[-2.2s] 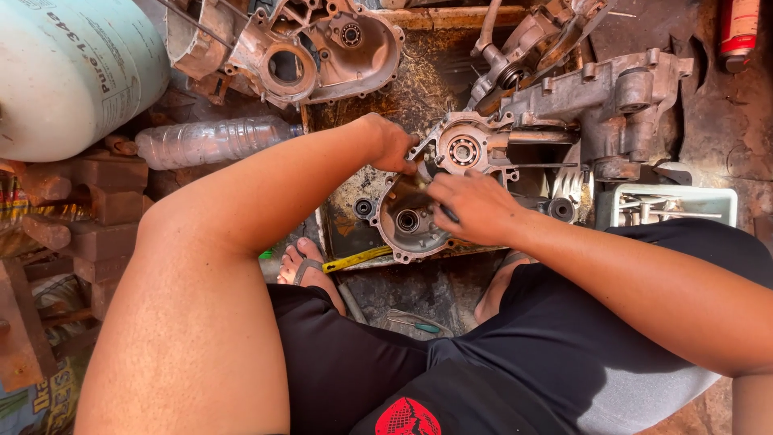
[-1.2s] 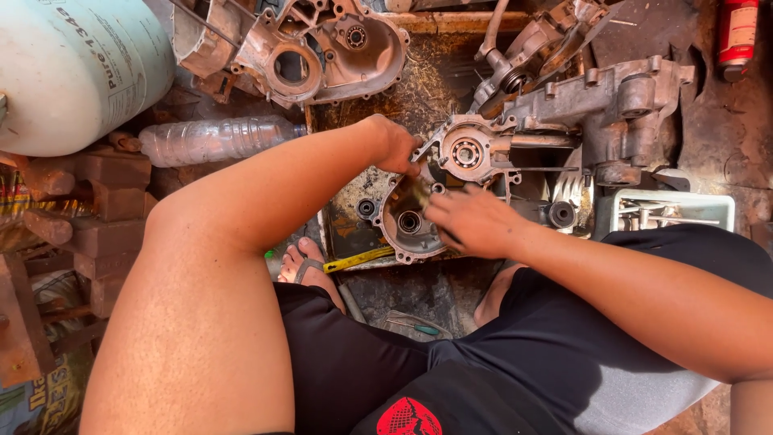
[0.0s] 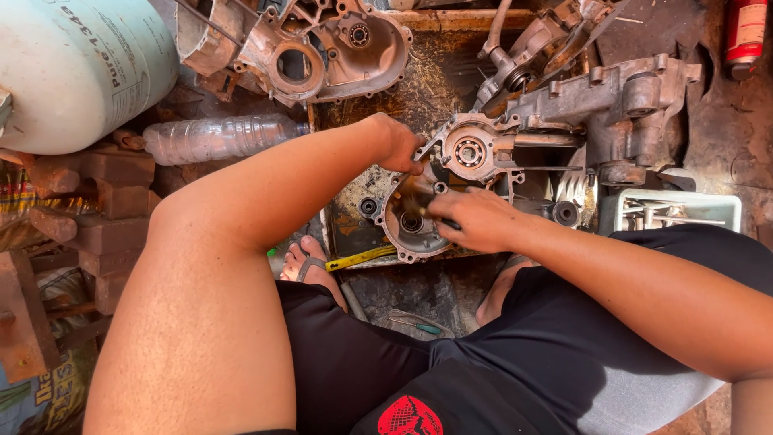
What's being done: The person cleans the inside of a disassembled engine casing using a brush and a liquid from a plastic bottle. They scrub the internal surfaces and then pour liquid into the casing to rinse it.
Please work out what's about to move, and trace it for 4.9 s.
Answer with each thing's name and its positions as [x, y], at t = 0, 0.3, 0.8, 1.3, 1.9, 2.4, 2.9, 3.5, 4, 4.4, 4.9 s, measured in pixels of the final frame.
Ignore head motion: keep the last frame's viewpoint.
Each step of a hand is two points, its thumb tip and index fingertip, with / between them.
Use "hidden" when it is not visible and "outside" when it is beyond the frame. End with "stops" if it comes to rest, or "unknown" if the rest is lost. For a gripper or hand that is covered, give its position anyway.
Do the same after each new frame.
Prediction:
small black-handled brush: [428, 213] [421, 220] [422, 219] [437, 185] [441, 190] [432, 205] [427, 224] [424, 224] [433, 187] [422, 221] [433, 186]
right hand: [438, 224]/[429, 220] [433, 238]/[431, 230] [433, 235]/[430, 227] [444, 210]/[441, 204] [449, 213]/[446, 206] [442, 225]/[436, 218] [439, 248]/[436, 238] [437, 246]/[436, 235] [443, 226]/[440, 210] [436, 253]/[433, 236] [444, 218]/[440, 201]

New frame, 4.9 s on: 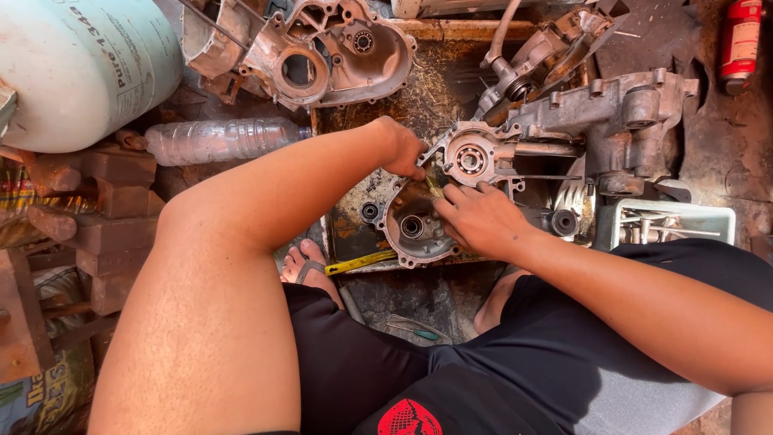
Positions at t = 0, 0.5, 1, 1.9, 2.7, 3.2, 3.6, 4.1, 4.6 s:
small black-handled brush: [437, 192] [431, 207] [434, 224] [427, 217] [420, 223] [440, 231] [439, 188] [443, 195] [440, 186]
right hand: [447, 224]/[443, 207] [438, 227]/[436, 220] [440, 241]/[440, 238] [443, 242]/[436, 234] [430, 234]/[417, 233] [440, 236]/[433, 239] [439, 214]/[439, 202] [444, 213]/[444, 203] [446, 216]/[442, 205]

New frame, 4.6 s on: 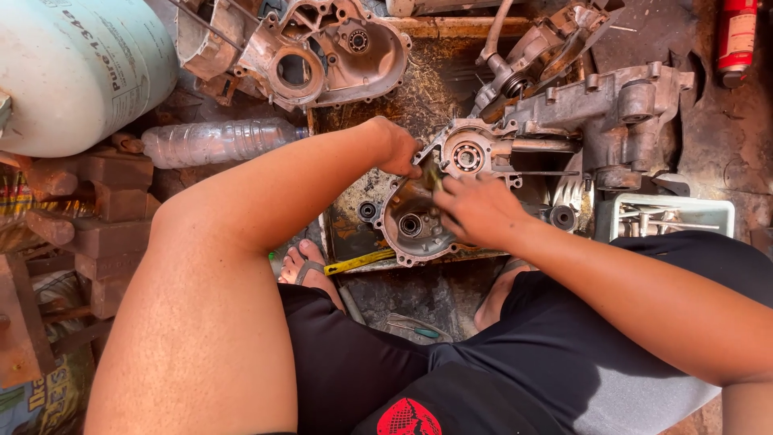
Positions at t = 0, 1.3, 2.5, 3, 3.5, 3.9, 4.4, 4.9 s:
small black-handled brush: [436, 184] [420, 221] [428, 210] [435, 209] [433, 215] [426, 224] stops
right hand: [443, 214]/[439, 203] [432, 238]/[433, 235] [436, 231]/[431, 225] [447, 233]/[437, 222] [443, 225]/[432, 217] [431, 235]/[426, 231] stops

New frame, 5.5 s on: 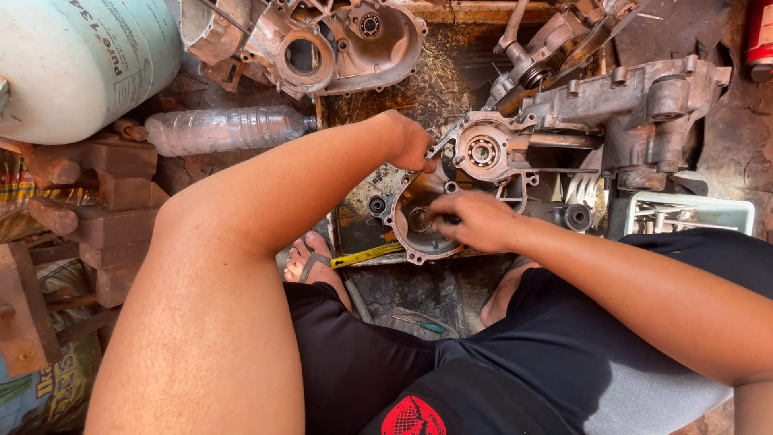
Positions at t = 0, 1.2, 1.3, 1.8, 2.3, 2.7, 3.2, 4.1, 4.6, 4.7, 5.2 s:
small black-handled brush: [435, 219] [435, 217] [435, 212] [445, 189] [438, 224] [440, 202] [439, 196] [432, 210] [435, 220] [430, 221] [428, 221]
right hand: [437, 224]/[430, 226] [436, 227]/[429, 225] [445, 224]/[437, 220] [448, 210]/[448, 207] [450, 243]/[439, 235] [450, 233]/[448, 224] [449, 225]/[446, 214] [446, 237]/[445, 226] [449, 238]/[444, 230] [447, 241]/[440, 231] [435, 240]/[440, 234]

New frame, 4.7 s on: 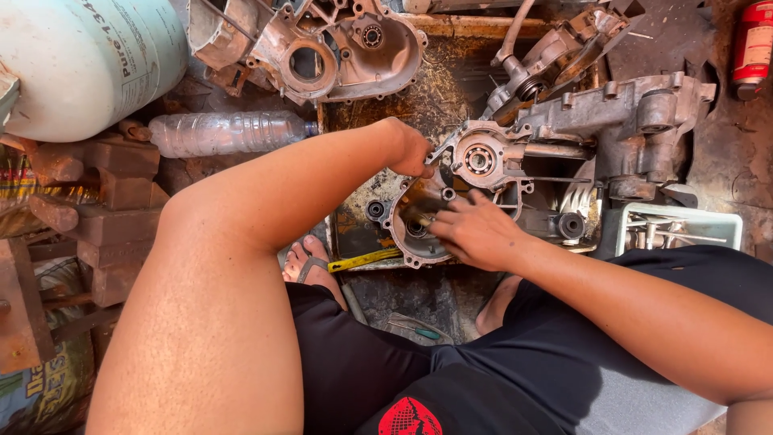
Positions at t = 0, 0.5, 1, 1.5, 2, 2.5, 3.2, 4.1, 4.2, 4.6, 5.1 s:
small black-handled brush: [429, 225] [427, 225] [430, 222] [441, 225] [444, 219] [436, 223] [436, 210] [432, 217] [418, 233] [420, 225] [434, 214]
right hand: [445, 245]/[439, 236] [434, 243]/[438, 238] [434, 231]/[431, 229] [442, 235]/[440, 234] [446, 232]/[448, 232] [438, 232]/[438, 232] [442, 235]/[437, 232] [442, 240]/[441, 235] [432, 251]/[431, 251] [430, 249]/[434, 243] [441, 238]/[447, 231]

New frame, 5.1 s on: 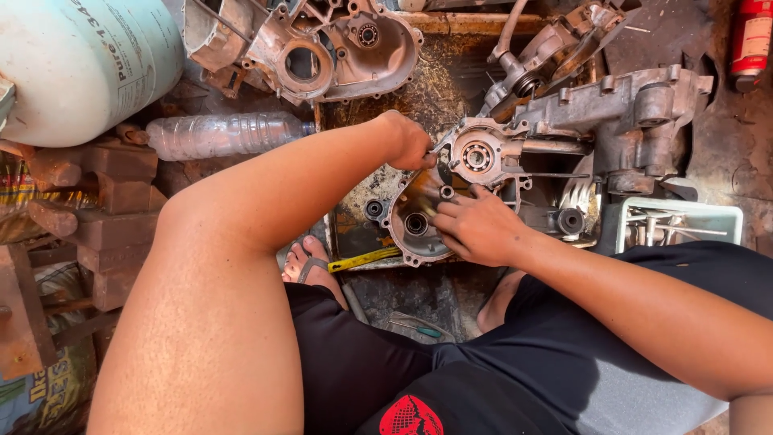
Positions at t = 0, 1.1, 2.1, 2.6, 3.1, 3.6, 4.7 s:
small black-handled brush: [432, 211] [439, 204] [437, 205] [436, 215] [439, 209] [431, 216] [426, 233]
right hand: [439, 235]/[446, 228] [434, 213]/[425, 214] [435, 218]/[428, 216] [437, 224]/[431, 223] [438, 224]/[431, 216] [441, 235]/[437, 227] [435, 255]/[432, 248]

